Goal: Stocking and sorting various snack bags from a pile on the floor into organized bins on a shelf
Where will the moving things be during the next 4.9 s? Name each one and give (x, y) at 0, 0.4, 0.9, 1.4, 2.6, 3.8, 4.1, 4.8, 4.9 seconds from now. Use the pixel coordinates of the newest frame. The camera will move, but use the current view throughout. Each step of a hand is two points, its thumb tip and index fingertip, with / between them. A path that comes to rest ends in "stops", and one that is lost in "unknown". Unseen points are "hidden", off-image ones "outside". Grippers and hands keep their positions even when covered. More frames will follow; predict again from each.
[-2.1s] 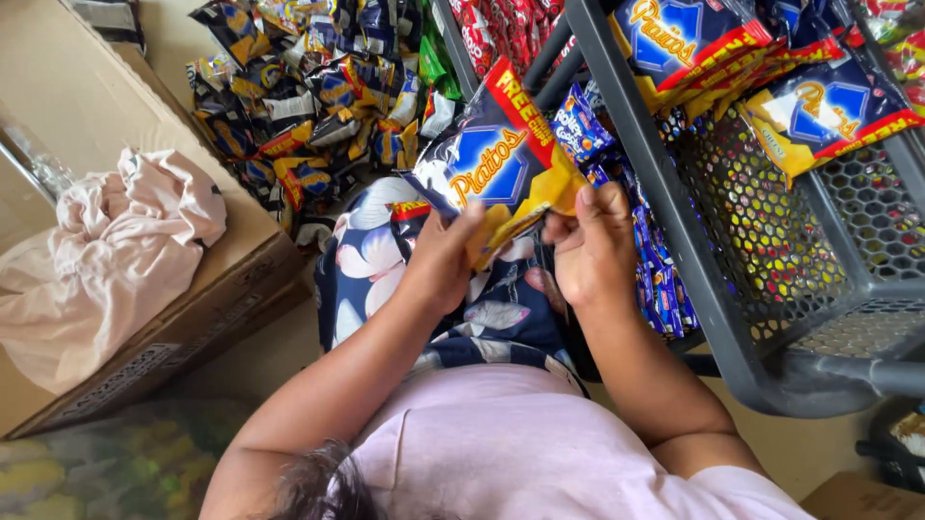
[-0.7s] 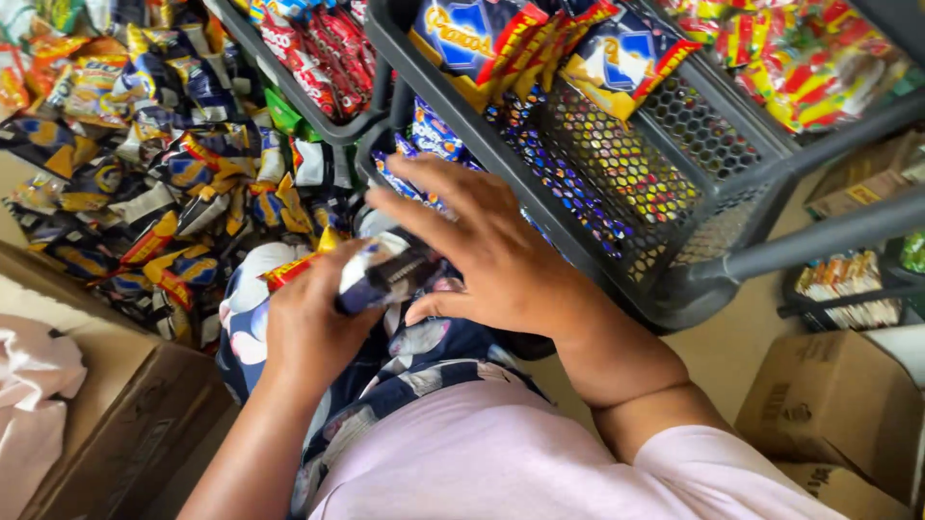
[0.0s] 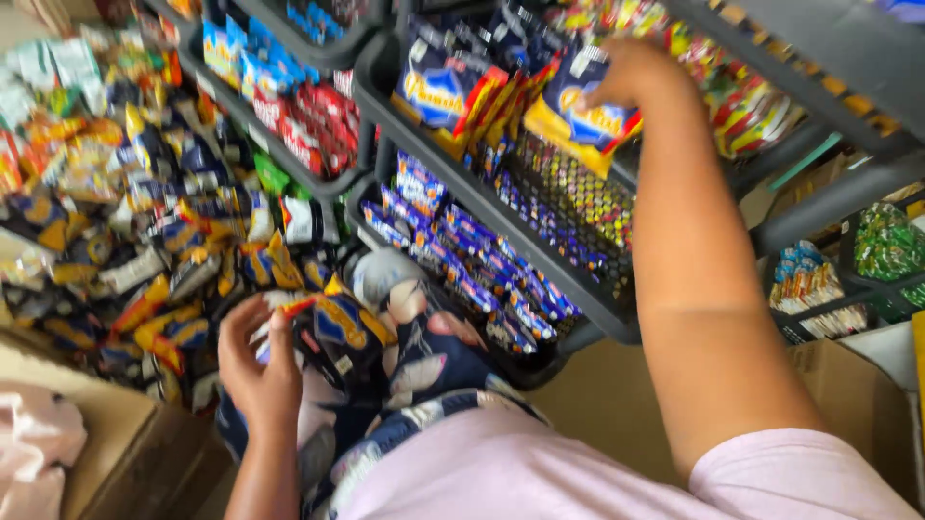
navy and yellow Piattos chip bag: (581, 108) (585, 105) (586, 98) (594, 98) (589, 142) stops
navy and yellow Piattos chip bag: (338, 335) (338, 335) (338, 335) (338, 335) (340, 315) (396, 280) (389, 324) (395, 312) (407, 313)
left hand: (281, 318)/(261, 303) (231, 343)/(225, 333) (237, 343)/(231, 339) (241, 341)/(225, 326) (336, 349)/(327, 312) (367, 329)/(336, 299) (388, 327)/(352, 280) (312, 303)/(319, 295) (334, 305)/(340, 285)
right hand: (590, 110)/(609, 50) (584, 111)/(596, 66) (581, 103)/(601, 55) (549, 74)/(573, 19) (457, 44)/(463, 25) (406, 291)/(421, 277) (399, 360)/(408, 308) (451, 279)/(456, 300) (456, 286)/(466, 305)

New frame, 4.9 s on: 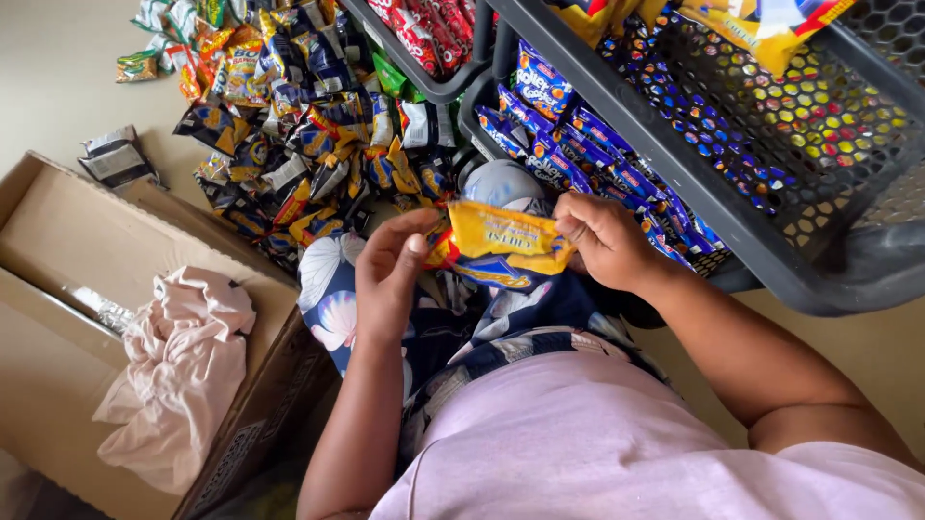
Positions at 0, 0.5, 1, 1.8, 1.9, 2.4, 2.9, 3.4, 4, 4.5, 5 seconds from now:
navy and yellow Piattos chip bag: (499, 248) (501, 266) (451, 220) (518, 237) (517, 239) (475, 234) outside outside outside outside outside
left hand: (422, 237)/(428, 215) (451, 220)/(439, 234) (392, 229)/(394, 250) (462, 266)/(474, 242) (465, 271)/(485, 257) (439, 251)/(454, 245) (359, 198)/(366, 200) (360, 206)/(367, 207) (366, 204)/(374, 206) stops
right hand: (558, 217)/(568, 240) (551, 204)/(549, 204) (528, 230)/(518, 207) (567, 171)/(560, 189) (569, 168)/(563, 186) (517, 177)/(522, 177) outside outside outside outside (651, 38)/outside

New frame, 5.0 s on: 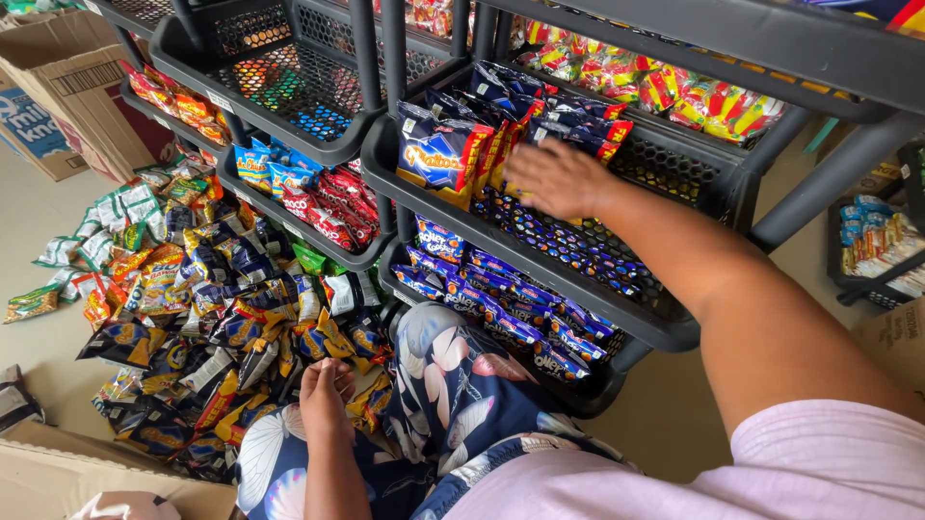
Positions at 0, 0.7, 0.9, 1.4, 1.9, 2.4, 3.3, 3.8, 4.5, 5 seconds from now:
navy and yellow Piattos chip bag: (561, 162) (564, 162) (564, 162) (602, 191) stops
navy and yellow Piattos chip bag: hidden hidden hidden hidden hidden (346, 347) (225, 291) (291, 305) (318, 296) (342, 304)
left hand: (323, 362)/(333, 365) (324, 365)/(337, 366) (323, 366)/(336, 365) (289, 323)/(294, 326) (138, 354)/(151, 345) (126, 344)/(133, 339) (127, 309)/(161, 324) (242, 291)/(252, 285) (255, 290)/(261, 301) (274, 303)/(292, 311)

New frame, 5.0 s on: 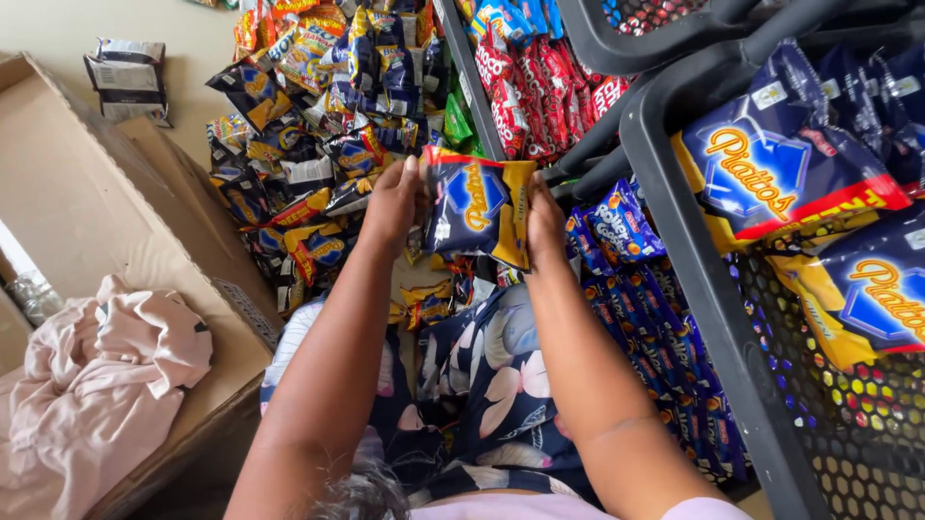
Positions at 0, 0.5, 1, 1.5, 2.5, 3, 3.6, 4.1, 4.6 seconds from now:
navy and yellow Piattos chip bag: (477, 207) (483, 200) (482, 204) (463, 176) (491, 186) (452, 170) (483, 191) (504, 240) (494, 239)
left hand: (412, 160)/(424, 182) (443, 179)/(444, 195) (430, 194)/(425, 195) (418, 172)/(405, 174) (436, 190)/(443, 214) (418, 162)/(411, 170) (483, 191)/(465, 179) (501, 234)/(489, 199) (482, 209)/(472, 209)
right hand: (536, 172)/(532, 169) (539, 172)/(529, 169) (541, 179)/(531, 193) (514, 183)/(498, 199) (544, 181)/(529, 184) (462, 204)/(455, 230) (583, 212)/(588, 189) (503, 244)/(526, 220) (537, 213)/(548, 214)

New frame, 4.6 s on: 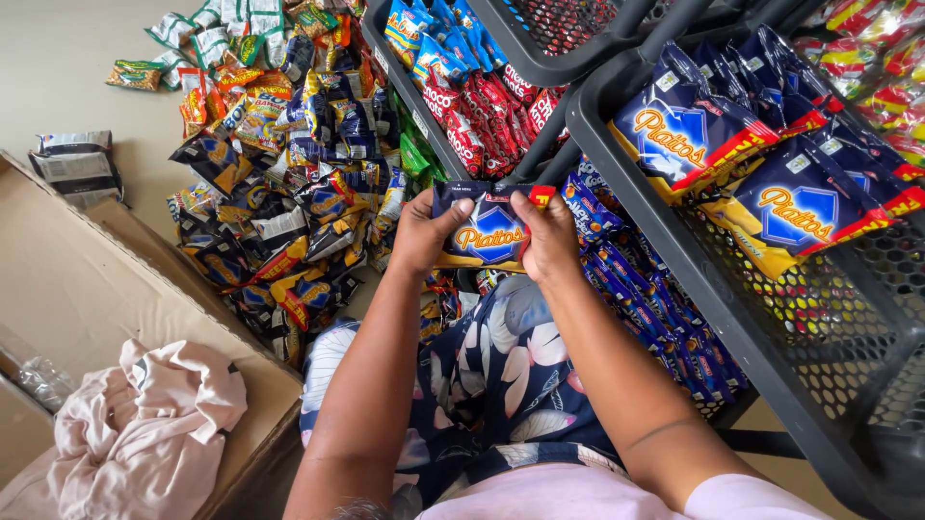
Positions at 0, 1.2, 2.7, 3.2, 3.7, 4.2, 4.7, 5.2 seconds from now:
navy and yellow Piattos chip bag: (486, 227) (472, 228) (797, 136) (733, 169) (734, 172) (744, 210) stops
navy and yellow Piattos chip bag: hidden hidden (444, 201) (444, 201) (444, 201) (444, 201) (444, 201) (426, 206)
left hand: (471, 203)/(462, 206) (438, 187)/(453, 188) (377, 153)/(404, 173) (376, 157)/(402, 171) (373, 155)/(400, 170) (367, 166)/(389, 178) (332, 144)/(344, 142) (336, 126)/(340, 129)
right hand: (517, 197)/(526, 197) (483, 206)/(497, 201) (922, 89)/(922, 84) (808, 137)/(808, 143) (823, 127)/(831, 132) (784, 141)/(789, 145) (449, 211)/(455, 210) (430, 205)/(435, 194)

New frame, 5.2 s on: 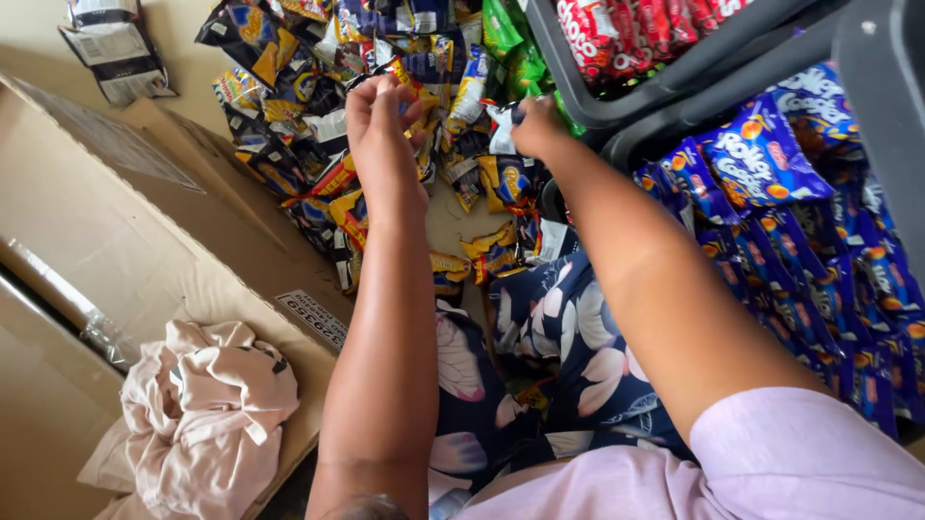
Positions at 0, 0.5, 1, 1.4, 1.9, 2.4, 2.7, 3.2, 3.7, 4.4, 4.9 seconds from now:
navy and yellow Piattos chip bag: (509, 130) (522, 127) (483, 148) (589, 163) (580, 148) (582, 156) (582, 148) (607, 209) (579, 230) (605, 221) (588, 239)
left hand: (385, 87)/(392, 81) (378, 83)/(388, 78) (390, 90)/(393, 90) (518, 116)/(530, 129) (588, 192)/(539, 122) (549, 137)/(537, 126) (539, 127)/(514, 119) (537, 126)/(512, 116) (613, 195)/(587, 181) (429, 117)/(446, 129) (604, 160)/(593, 158)
right hand: (515, 132)/(523, 113) (547, 110)/(562, 88) (517, 135)/(515, 127) (679, 158)/(684, 156) (636, 156)/(633, 150) (640, 141)/(643, 149) (662, 149)/(662, 152) (630, 192)/(634, 167) (598, 199)/(603, 182) (630, 209)/(633, 216) (621, 212)/(623, 214)

